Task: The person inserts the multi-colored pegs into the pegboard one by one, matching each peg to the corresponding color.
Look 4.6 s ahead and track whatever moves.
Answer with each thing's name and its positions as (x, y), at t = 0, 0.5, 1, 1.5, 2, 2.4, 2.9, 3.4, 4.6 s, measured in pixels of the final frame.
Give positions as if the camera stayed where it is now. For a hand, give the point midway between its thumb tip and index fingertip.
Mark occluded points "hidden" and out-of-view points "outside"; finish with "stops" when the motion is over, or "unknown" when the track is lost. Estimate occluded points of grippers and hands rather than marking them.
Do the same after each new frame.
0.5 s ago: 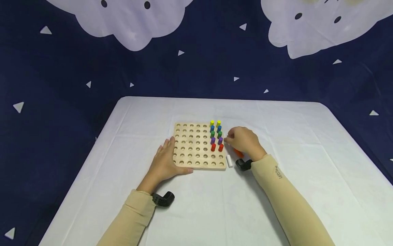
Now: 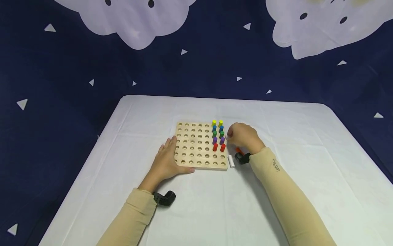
white peg: hidden (229, 138) (233, 133) (220, 150) (216, 153) stops
white peg: (231, 161) (231, 161) (231, 161) (231, 161) (231, 161) (231, 161) (231, 161) (227, 151) (223, 155)
right hand: (230, 138) (233, 139) (233, 136) (220, 153) (215, 156) (226, 153) (232, 163) (229, 153) (241, 151)

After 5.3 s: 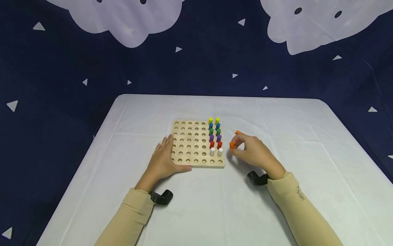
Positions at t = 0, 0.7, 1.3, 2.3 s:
orange peg: (232, 146) (214, 158) stops
right hand: (231, 150) (213, 162) (216, 157) (236, 141)

